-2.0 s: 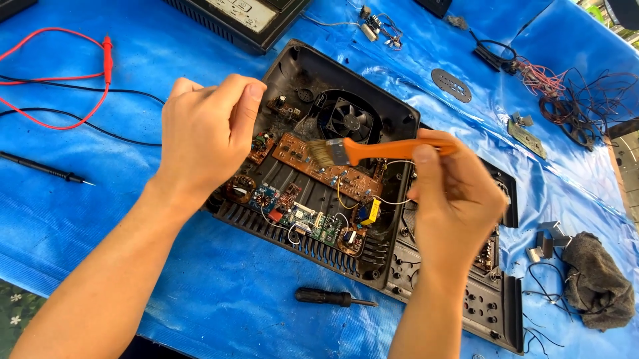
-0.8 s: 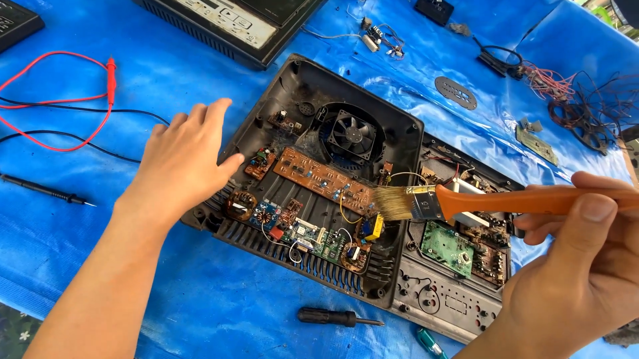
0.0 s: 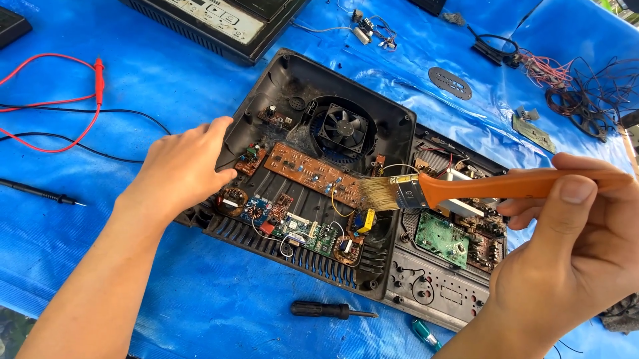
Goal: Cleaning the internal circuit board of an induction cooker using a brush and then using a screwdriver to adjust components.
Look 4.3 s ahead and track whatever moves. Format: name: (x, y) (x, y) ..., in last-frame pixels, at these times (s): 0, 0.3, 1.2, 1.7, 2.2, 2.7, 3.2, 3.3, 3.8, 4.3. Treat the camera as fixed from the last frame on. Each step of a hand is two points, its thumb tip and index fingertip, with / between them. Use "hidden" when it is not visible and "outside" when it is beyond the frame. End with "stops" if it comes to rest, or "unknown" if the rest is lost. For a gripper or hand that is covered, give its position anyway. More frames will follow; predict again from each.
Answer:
orange-handled paintbrush: (484, 187) (488, 189) (510, 191) stops
left hand: (231, 172)/(227, 124) (234, 174)/(229, 122) (233, 173)/(231, 126) (233, 174)/(229, 121) (229, 166)/(231, 111) (232, 169)/(227, 118) (227, 165)/(227, 121) (230, 166)/(227, 121) (222, 174)/(226, 122) (223, 172)/(228, 130)
right hand: (580, 176)/(559, 164) (589, 177)/(566, 165) (619, 184)/(594, 167) (615, 184)/(593, 168) (622, 190)/(602, 169) (624, 191)/(600, 170) stops

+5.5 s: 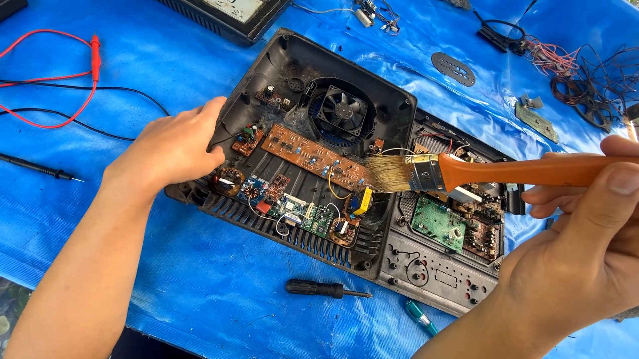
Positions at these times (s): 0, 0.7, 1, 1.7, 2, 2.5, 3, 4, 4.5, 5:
orange-handled paintbrush: (503, 172) (504, 173) (482, 105) (113, 62) (129, 144) (148, 170) (126, 142) (141, 127) stops
left hand: (217, 151)/(223, 109) (204, 70)/(215, 86) (244, 102)/(233, 142) (137, 76)/(115, 116) (143, 149)/(124, 166) (147, 179)/(127, 180) (134, 149)/(109, 145) (232, 188)/(230, 179) (233, 158)/(229, 165) (225, 164)/(232, 168)
right hand: (628, 172)/(602, 147) (635, 171)/(608, 150) (542, 141)/(559, 154) (301, 183)/(304, 170) (579, 217)/(534, 191) (506, 263)/(492, 260) (483, 277)/(477, 272) (469, 287)/(460, 278) (477, 301)/(467, 290) (467, 303)/(450, 285)

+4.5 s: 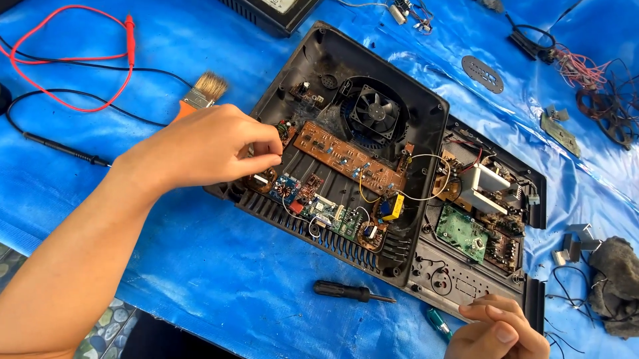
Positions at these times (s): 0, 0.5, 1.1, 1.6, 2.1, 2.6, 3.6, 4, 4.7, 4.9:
left hand: (273, 162)/(267, 168) (263, 166)/(267, 171) (265, 179)/(265, 185) (258, 190)/(262, 190) (261, 188)/(264, 190) (261, 180)/(263, 193) (261, 177)/(279, 189) (264, 176)/(305, 174) (270, 186)/(306, 172) (271, 184)/(306, 169)
right hand: (512, 326)/(499, 312) (498, 326)/(479, 305) (502, 320)/(483, 302) (500, 320)/(483, 304) (498, 314)/(484, 304) (497, 314)/(484, 304) (496, 314)/(479, 300) stops

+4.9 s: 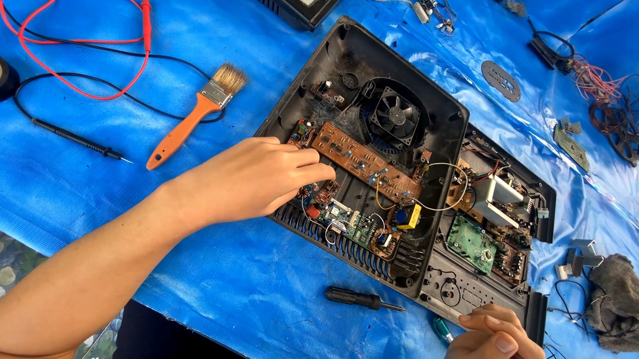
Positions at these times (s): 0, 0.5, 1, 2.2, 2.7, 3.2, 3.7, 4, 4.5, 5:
black-handled screwdriver: (365, 300) (365, 300) (365, 300) (365, 300) (365, 300) (365, 300) (364, 289) (387, 320) (358, 195) (343, 193)
left hand: (292, 188)/(330, 174) (283, 183)/(332, 178) (289, 184)/(329, 181) (298, 190)/(298, 184) (295, 196)/(292, 186) (298, 189)/(287, 191) (296, 190)/(286, 190) (296, 190)/(285, 192) stops
right hand: (512, 337)/(492, 318) (508, 334)/(492, 321) (507, 334)/(492, 321) (508, 333)/(494, 322) (508, 334)/(493, 322) (417, 338)/(410, 326) (338, 303)/(345, 282) (377, 326)/(379, 308) (383, 199)/(396, 193) (366, 195)/(379, 189)

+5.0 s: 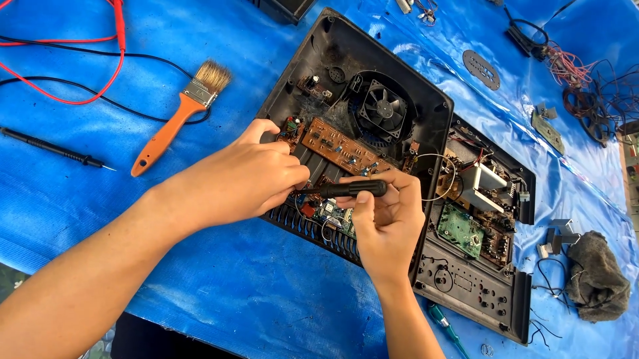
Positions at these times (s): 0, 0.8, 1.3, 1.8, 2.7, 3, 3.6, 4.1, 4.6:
black-handled screwdriver: (337, 189) (337, 188) (333, 187) (340, 186) (336, 187) (334, 187) (334, 183) (333, 182) (331, 177)
left hand: (288, 188)/(280, 194) (286, 187)/(281, 191) (289, 187)/(285, 189) (288, 184)/(283, 188) (288, 186)/(289, 186) (290, 186)/(289, 187) (287, 182)/(290, 188) (285, 180)/(288, 188) (283, 175)/(284, 188)
right hand: (361, 190)/(373, 184) (359, 187)/(374, 184) (354, 188)/(369, 185) (361, 187)/(377, 183) (357, 187)/(373, 183) (355, 186)/(371, 182) (355, 181)/(372, 178) (352, 180)/(369, 179) (346, 183)/(355, 155)

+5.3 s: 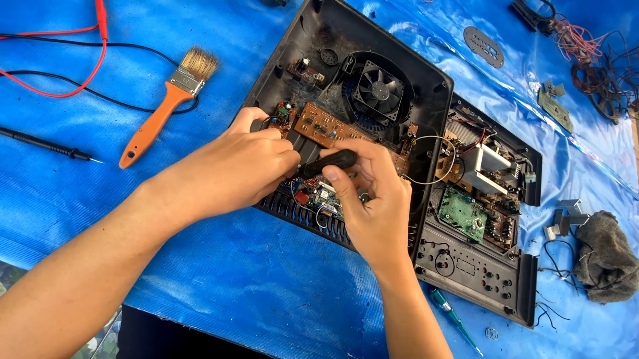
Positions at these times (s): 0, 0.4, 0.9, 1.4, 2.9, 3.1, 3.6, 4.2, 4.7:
black-handled screwdriver: (321, 166) (324, 172) (330, 167) (326, 165) (315, 168) (315, 170) (326, 173) (343, 307) (316, 282)
left hand: (278, 168)/(272, 178) (282, 175)/(275, 181) (279, 171)/(273, 179) (277, 166)/(278, 174) (281, 171)/(276, 174) (284, 176)/(277, 174) (282, 177)/(276, 181) (291, 163)/(300, 147) (271, 119)/(271, 112)
right hand: (328, 169)/(338, 149) (324, 177)/(339, 160) (337, 168)/(353, 150) (340, 165)/(351, 148) (323, 169)/(332, 153) (321, 170)/(331, 154) (329, 175)/(339, 156) (320, 320)/(319, 300) (309, 291)/(312, 273)

